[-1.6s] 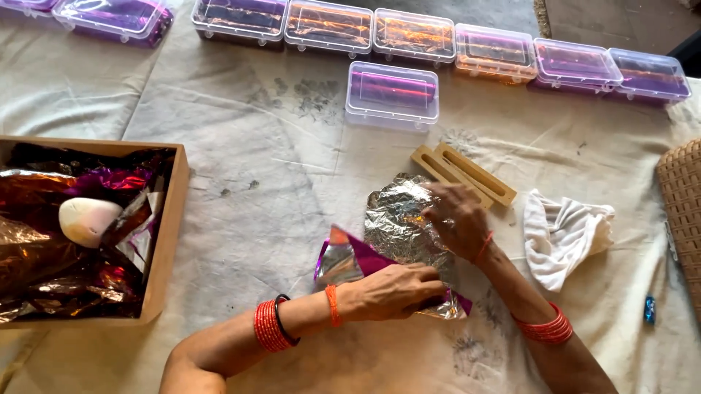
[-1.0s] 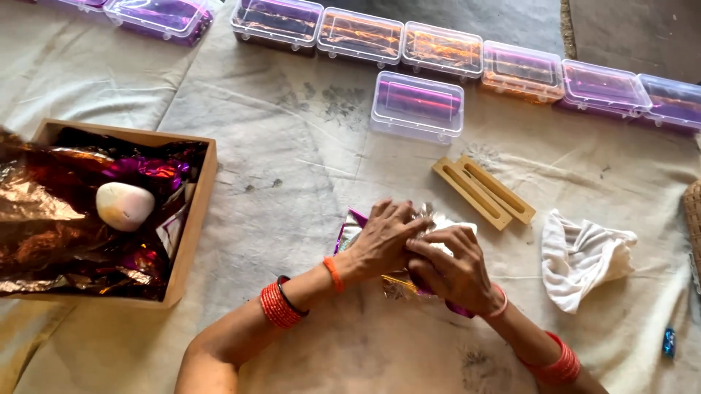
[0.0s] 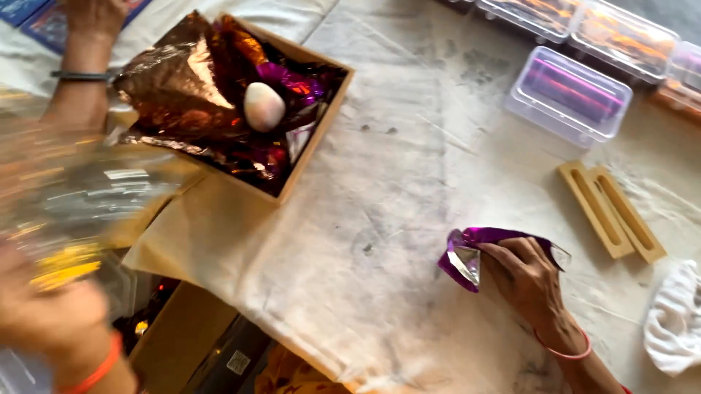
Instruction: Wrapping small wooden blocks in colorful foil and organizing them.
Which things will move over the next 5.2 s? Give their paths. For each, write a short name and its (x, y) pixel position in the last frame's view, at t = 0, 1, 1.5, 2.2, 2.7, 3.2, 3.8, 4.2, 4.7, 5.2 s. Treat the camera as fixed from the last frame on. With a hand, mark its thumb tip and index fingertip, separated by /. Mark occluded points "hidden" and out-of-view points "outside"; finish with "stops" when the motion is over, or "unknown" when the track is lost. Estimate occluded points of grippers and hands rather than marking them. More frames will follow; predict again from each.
purple and silver foil sheet: (493, 250) (499, 256) (494, 261) (513, 211) (514, 192) (543, 199) (497, 236) (530, 246) (519, 255) (531, 237)
right hand: (483, 260)/(483, 244) (494, 264)/(496, 251) (494, 270)/(491, 255) (507, 264)/(543, 221) (516, 256)/(530, 235) (620, 243)/(686, 210) (592, 228)/(593, 202) (603, 226)/(609, 206) (560, 229)/(586, 202) (597, 223)/(624, 204)

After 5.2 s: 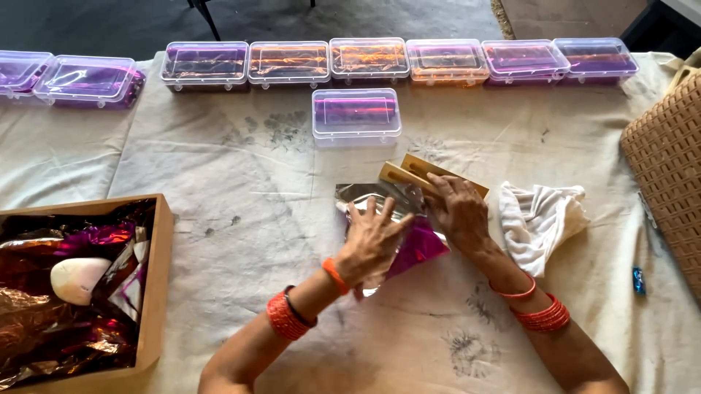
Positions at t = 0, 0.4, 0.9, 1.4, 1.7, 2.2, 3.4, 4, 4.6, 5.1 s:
purple and silver foil sheet: (394, 235) (390, 235) (388, 240) (389, 236) (389, 244) (390, 236) (395, 245) (396, 248) (396, 260) (397, 256)
slotted wooden block: (418, 186) (453, 150) (398, 191) (403, 189) (383, 218) (401, 193) (384, 211) (377, 219) stops
slotted wooden block: (446, 176) (446, 176) (446, 176) (446, 176) (446, 176) (446, 176) (446, 176) (452, 164) (402, 204) (388, 212)
left hand: (401, 250)/(410, 213) (392, 247)/(424, 214) (399, 246)/(425, 220) (396, 239)/(423, 220) (422, 265)/(411, 221) (391, 232)/(423, 214) (411, 355)/(425, 298) (414, 356)/(434, 309) stops
right hand: (427, 198)/(434, 174) (460, 169)/(451, 165) (412, 201)/(404, 203) (416, 195)/(409, 189) (398, 222)/(387, 223) (415, 199)/(405, 200) (415, 198)/(403, 183) (460, 178)/(465, 167) (429, 205)/(404, 190) (403, 229)/(391, 200)

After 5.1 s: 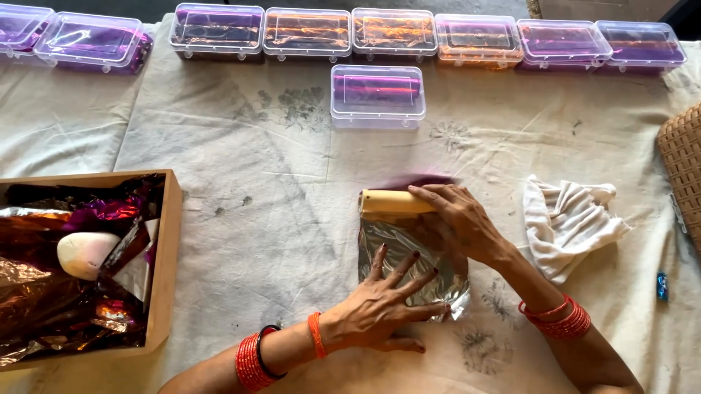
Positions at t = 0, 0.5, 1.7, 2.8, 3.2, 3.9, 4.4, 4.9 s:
purple and silver foil sheet: (412, 250) (402, 239) (406, 245) (411, 231) (407, 263) (417, 260) (416, 259) (414, 254)
slotted wooden block: (394, 217) (394, 217) (405, 216) (408, 221) (410, 231) (403, 223) stops
slotted wooden block: (405, 202) (400, 205) (405, 203) (409, 213) (410, 220) (405, 210) stops
left hand: (423, 351)/(448, 308) (423, 325)/(442, 284) (366, 220)/(368, 188) (363, 224)/(369, 206) (364, 223)/(367, 203) (367, 224)/(367, 194) (366, 222)/(365, 200) (376, 191)/(365, 176)
right hand: (421, 221)/(410, 190) (425, 218)/(411, 190) (427, 221)/(419, 192) (474, 257)/(474, 265) (470, 302)/(443, 283) (440, 223)/(427, 196) (437, 213)/(422, 190) (431, 221)/(425, 191)

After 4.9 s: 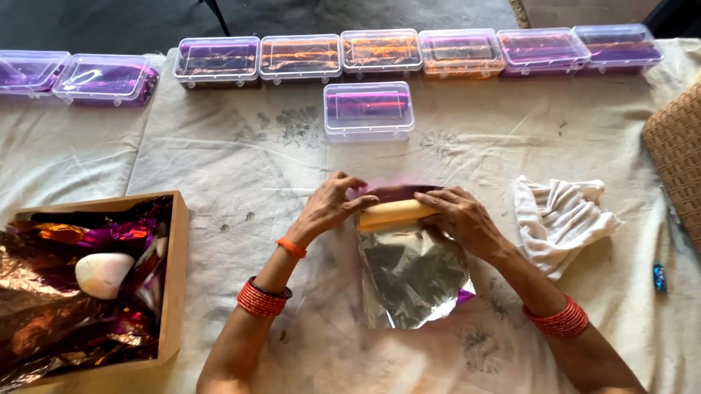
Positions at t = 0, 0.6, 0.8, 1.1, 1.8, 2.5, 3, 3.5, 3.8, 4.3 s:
purple and silver foil sheet: (412, 257) (418, 257) (417, 259) (416, 266) (410, 242) (418, 233) (419, 245) (406, 258) (404, 261) (403, 268)
slotted wooden block: (401, 212) (405, 211) (406, 213) (412, 216) (407, 220) (403, 224) (405, 225) (407, 227) (405, 230) hidden
left hand: (372, 198)/(361, 184) (371, 195)/(374, 190) (378, 218)/(381, 202) (378, 221)/(381, 205) (375, 229)/(378, 213) (397, 193)/(398, 190) (396, 206)/(397, 204) (400, 221)/(396, 210) (402, 226)/(397, 206) (404, 207)/(402, 200)
right hand: (427, 224)/(418, 195) (427, 225)/(420, 195) (430, 222)/(422, 198) (431, 226)/(427, 192) (449, 218)/(443, 207) (444, 226)/(437, 211) (443, 228)/(433, 214) (474, 276)/(448, 275) (440, 302)/(430, 281) (390, 258)/(372, 246)

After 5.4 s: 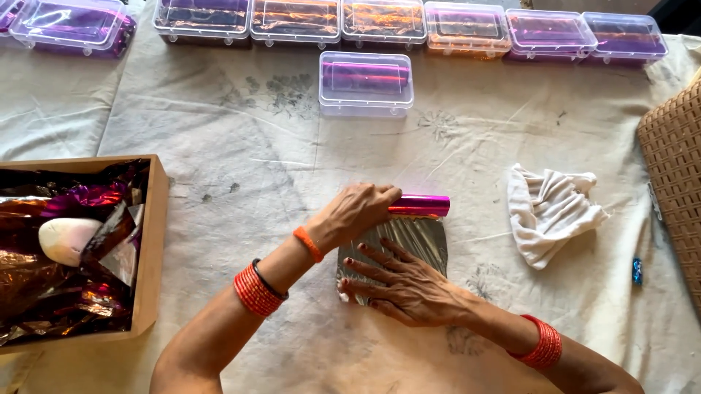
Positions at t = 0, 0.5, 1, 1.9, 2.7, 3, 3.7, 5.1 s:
purple and silver foil sheet: (399, 239) (393, 245) (396, 249) (398, 222) (400, 240) (393, 237) (388, 251) (394, 260)
left hand: (391, 206)/(384, 203) (382, 219)/(396, 201) (387, 222)/(396, 203) (389, 228)/(396, 179) (384, 215)/(384, 207) (386, 219)/(387, 209) (375, 224)/(377, 218) (370, 258)/(372, 250)
right hand: (369, 305)/(342, 283) (417, 311)/(399, 299) (426, 227)/(414, 201) (430, 231)/(416, 203) (447, 228)/(436, 189) (421, 224)/(405, 205) (415, 242)/(407, 221) (411, 273)/(408, 238)

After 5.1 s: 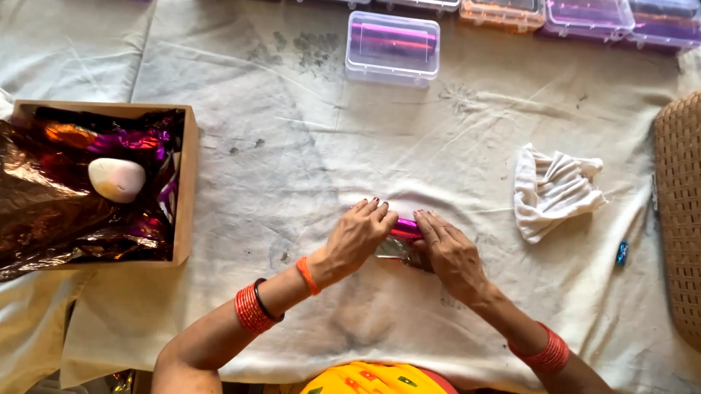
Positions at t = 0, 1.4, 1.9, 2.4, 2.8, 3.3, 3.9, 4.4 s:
purple and silver foil sheet: (403, 231) (414, 294) (409, 184) (627, 128) (413, 140) (372, 147) (374, 148) (382, 155)
left hand: (382, 227)/(384, 220) (390, 270)/(393, 274) (380, 201)/(374, 181) (392, 144)/(382, 116) (377, 133)/(384, 132) (374, 138)/(369, 140) (370, 137)/(371, 139) (375, 148)/(379, 139)
right hand: (417, 243)/(418, 212) (404, 322)/(394, 303) (412, 235)/(415, 229) (419, 190)/(425, 187) (401, 181)/(409, 175) (400, 150)/(405, 148) (382, 179)/(401, 123) (409, 166)/(403, 154)

